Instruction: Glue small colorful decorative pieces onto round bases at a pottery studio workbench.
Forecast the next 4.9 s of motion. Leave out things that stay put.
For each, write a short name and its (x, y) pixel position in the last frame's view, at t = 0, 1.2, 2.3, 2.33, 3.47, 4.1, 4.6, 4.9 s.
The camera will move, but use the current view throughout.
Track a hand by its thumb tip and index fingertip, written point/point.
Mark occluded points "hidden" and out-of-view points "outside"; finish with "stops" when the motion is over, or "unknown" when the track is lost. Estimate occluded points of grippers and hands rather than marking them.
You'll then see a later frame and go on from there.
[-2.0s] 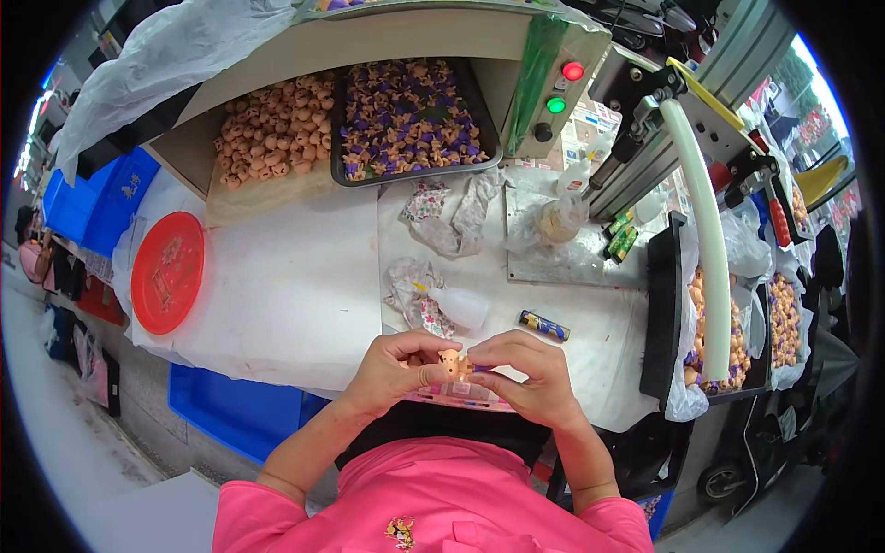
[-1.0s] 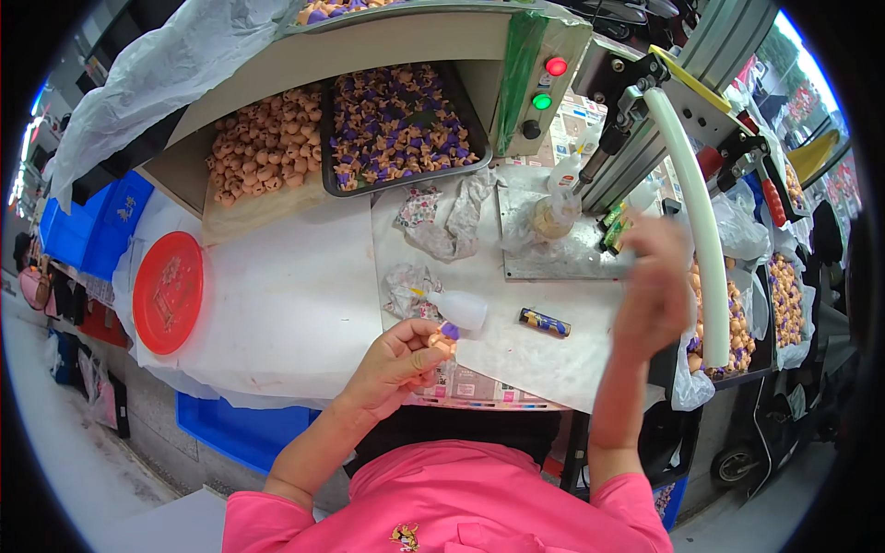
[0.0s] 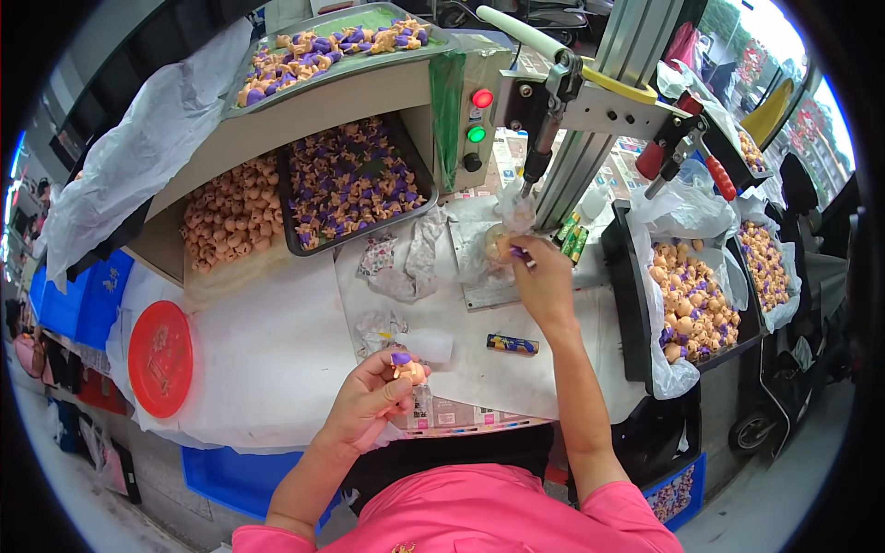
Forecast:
white glue bottle with yellow nozzle: (426, 346) (426, 346) (426, 346) (426, 346) (456, 367) (456, 369) (457, 375) (448, 376)
peach doll head: (411, 373) (529, 250) hidden hidden hidden hidden hidden hidden
purple and peach doll body: (401, 358) (526, 239) hidden hidden hidden hidden hidden hidden
peach doll head: hidden hidden (364, 337) (357, 339) (357, 370) (359, 369) stops
peach doll head: hidden hidden (345, 374) (340, 378) (340, 403) (342, 403) hidden hidden
left hand: (407, 381)/(409, 359) (531, 252)/(521, 241) (361, 334)/(377, 319) (350, 340)/(368, 325) (345, 375)/(359, 356) (348, 375)/(361, 356) stops
right hand: (517, 258)/(517, 239) (630, 263)/(631, 253) (427, 351)/(427, 314) (414, 354)/(412, 321) (386, 381)/(407, 358) (395, 378)/(415, 360) stops

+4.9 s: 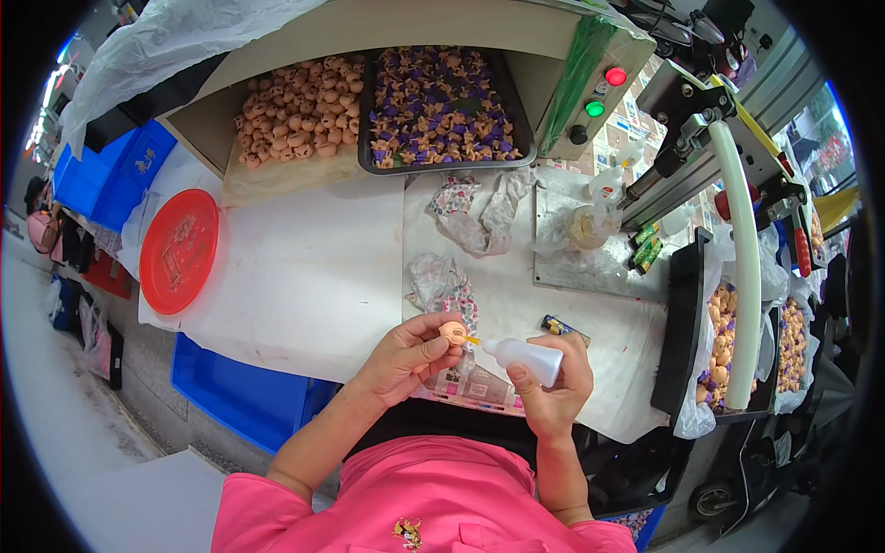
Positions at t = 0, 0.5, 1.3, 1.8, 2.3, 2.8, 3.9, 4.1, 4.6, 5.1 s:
white glue bottle with yellow nozzle: (526, 359) (531, 359) (526, 363) (530, 366) (539, 358) (481, 315) (483, 301) stops
peach doll head: (454, 333) (455, 334) (457, 335) (457, 337) (458, 339) (391, 330) (327, 340) (328, 344) (348, 339) (377, 318)
purple and peach doll body: hidden hidden hidden hidden hidden hidden hidden hidden (450, 121) (455, 232)
peach doll head: hidden hidden hidden hidden hidden hidden (301, 383) (304, 388) (320, 382) (346, 359)
right hand: (506, 365)/(533, 346) (512, 363)/(539, 344) (510, 368)/(536, 349) (519, 371)/(542, 352) (533, 364)/(553, 346) (467, 324)/(486, 304) (441, 130)/(430, 124) (441, 135)/(432, 126) (451, 117)/(445, 111) (463, 233)/(456, 226)

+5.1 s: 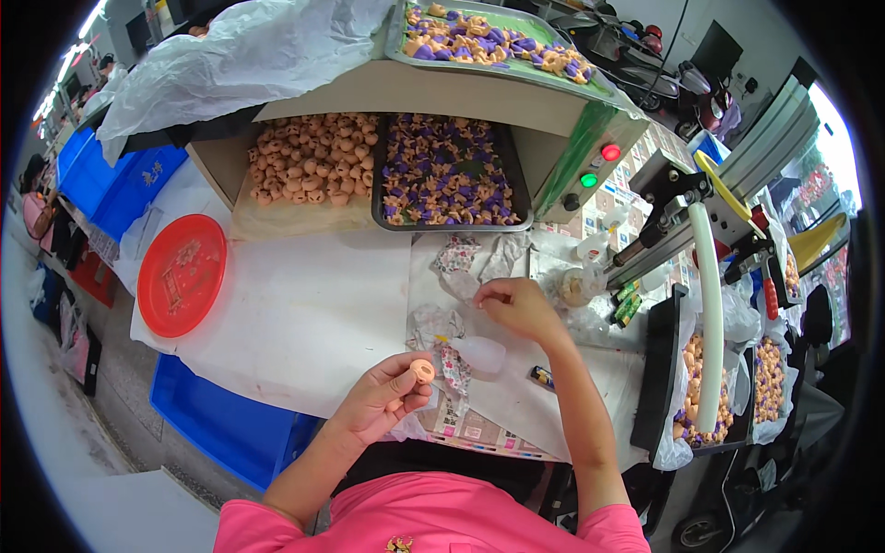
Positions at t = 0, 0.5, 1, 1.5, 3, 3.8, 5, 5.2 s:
peach doll head: (422, 371) (429, 380) (432, 384) (464, 392) (543, 510) outside (597, 465) (599, 440)
purple and peach doll body: (480, 301) (493, 301) (495, 312) (486, 395) (563, 516) outside (614, 468) (610, 442)
peach doll head: (394, 404) (401, 413) (405, 417) hidden hidden hidden (571, 475) (572, 451)
left hand: (409, 376)/(423, 355) (417, 386)/(431, 364) (420, 390)/(434, 367) (458, 392)/(468, 382) (542, 512)/(546, 499) outside (599, 479)/(602, 450) (603, 457)/(608, 423)
right hand: (487, 303)/(480, 296) (493, 308)/(496, 292) (489, 323)/(495, 303) (490, 401)/(483, 382) (560, 522)/(566, 504) outside (611, 473)/(619, 463) (607, 447)/(615, 436)

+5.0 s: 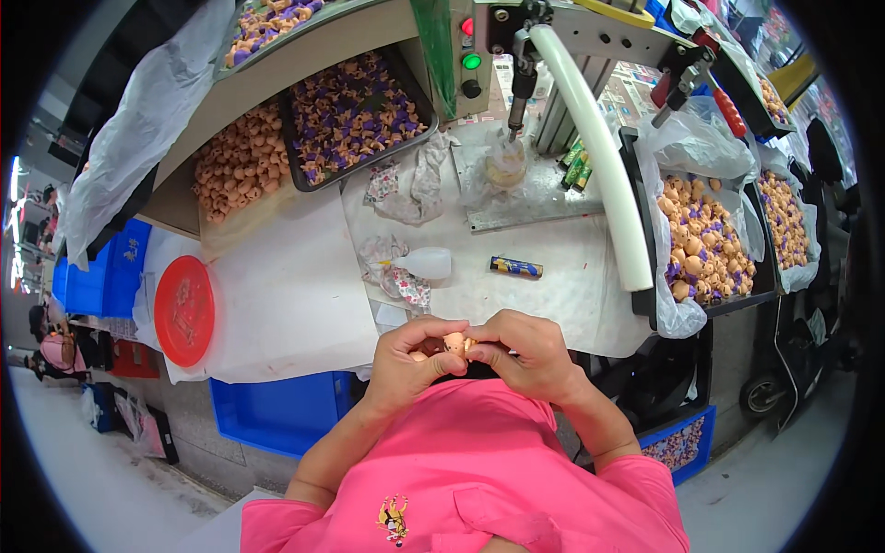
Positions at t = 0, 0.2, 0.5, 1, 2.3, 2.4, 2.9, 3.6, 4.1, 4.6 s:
long white press lever: (599, 142) (599, 142) (599, 142) outside outside stops
peach doll head: (455, 343) (433, 311) (404, 274) (394, 271) (507, 191) (518, 205) (471, 262) (401, 346) hidden hidden
purple and peach doll body: (472, 344) (451, 313) (431, 277) (407, 258) (502, 175) (515, 189) (516, 256) (468, 276) (429, 292) (431, 260)
peach doll head: (418, 357) (395, 328) (370, 292) hidden hidden hidden hidden hidden hidden (189, 268)
left hand: (461, 359)/(462, 324) (446, 332)/(442, 290) (411, 290)/(415, 258) (383, 271)/(397, 257) (511, 192)/(510, 187) (522, 207)/(521, 195) (501, 288)/(502, 271) (411, 325)/(406, 324) unknown
right hand: (473, 350)/(474, 338) (449, 318)/(451, 303) (422, 287)/(420, 262) unknown

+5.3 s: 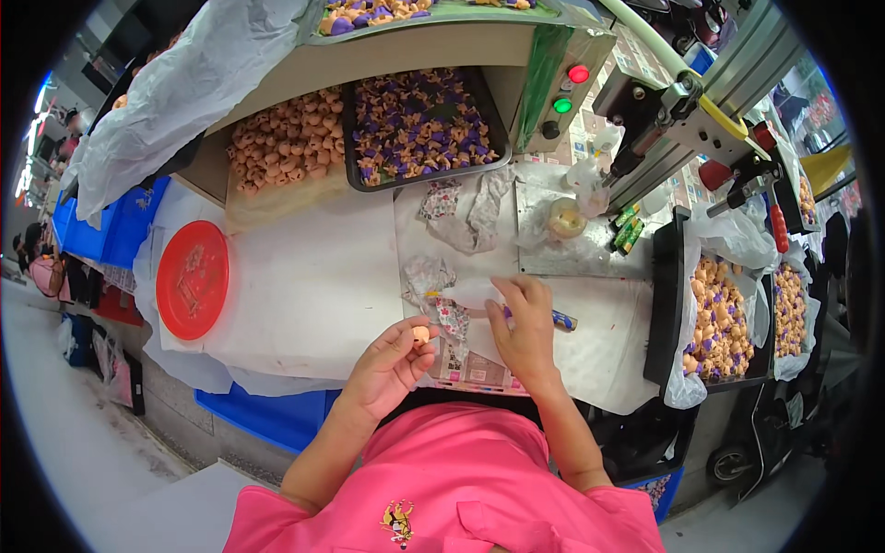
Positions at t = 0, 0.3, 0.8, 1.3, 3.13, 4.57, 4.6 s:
white glue bottle with yellow nozzle: (472, 292) (460, 299) (528, 331) (534, 358) (524, 365) (475, 286) (476, 286)
peach doll head: (420, 335) (427, 332) (444, 327) (466, 334) (462, 329) (439, 331) (439, 331)
left hand: (408, 332)/(426, 319) (418, 333)/(432, 316) (441, 331)/(445, 307) (463, 346)/(467, 319) (464, 347)/(458, 319) (438, 342)/(438, 316) (436, 342)/(436, 317)
right hand: (495, 303)/(501, 279) (467, 311)/(469, 282) (510, 340)/(528, 308) (512, 367)/(540, 339) (508, 359)/(531, 337) (486, 295)/(493, 271) (487, 292)/(494, 268)

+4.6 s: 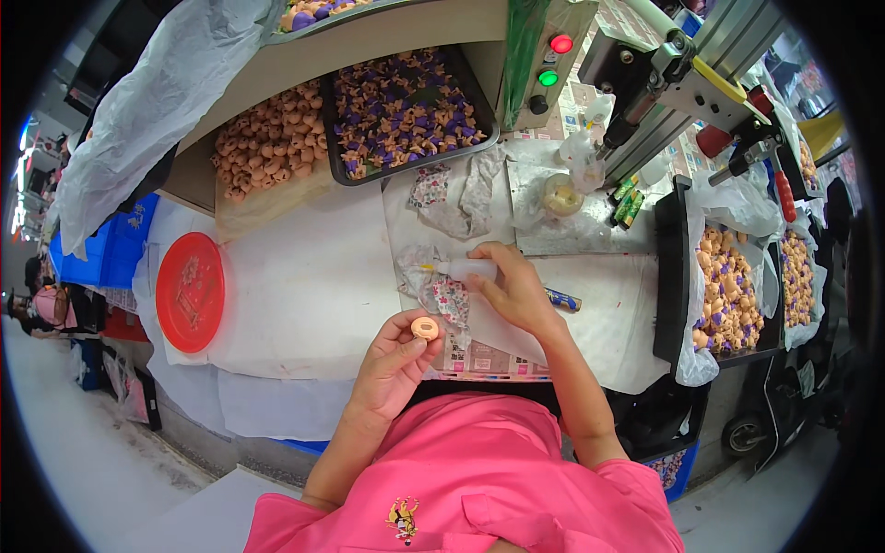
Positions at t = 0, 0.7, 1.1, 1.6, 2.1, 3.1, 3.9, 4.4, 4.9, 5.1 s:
long white press lever: (649, 14) (649, 14) (649, 14) (649, 14) (649, 14) (649, 14) (750, 235) (730, 228) stops
purple and peach doll body: hidden (482, 324) (485, 338) (503, 350) (557, 342) (629, 220) hidden hidden hidden hidden
peach doll head: (425, 329) (448, 330) (467, 337) (483, 349) (531, 339) (628, 229) hidden hidden hidden hidden
left hand: (422, 341)/(421, 313) (442, 341)/(449, 315) (462, 346)/(469, 320) (484, 355)/(487, 333) (530, 345)/(533, 329) (632, 229)/(620, 221) (435, 214)/(433, 188) (229, 166)/(197, 151) (215, 158)/(203, 154) (196, 154)/(190, 158)
right hand: (476, 282)/(481, 255) (488, 334)/(486, 316) (494, 349)/(490, 327) (517, 355)/(508, 342) (558, 345)/(557, 329) (687, 335)/(694, 323) (779, 376)/(806, 304) (489, 417)/(495, 385) (467, 419)/(467, 392) (458, 421)/(454, 402)

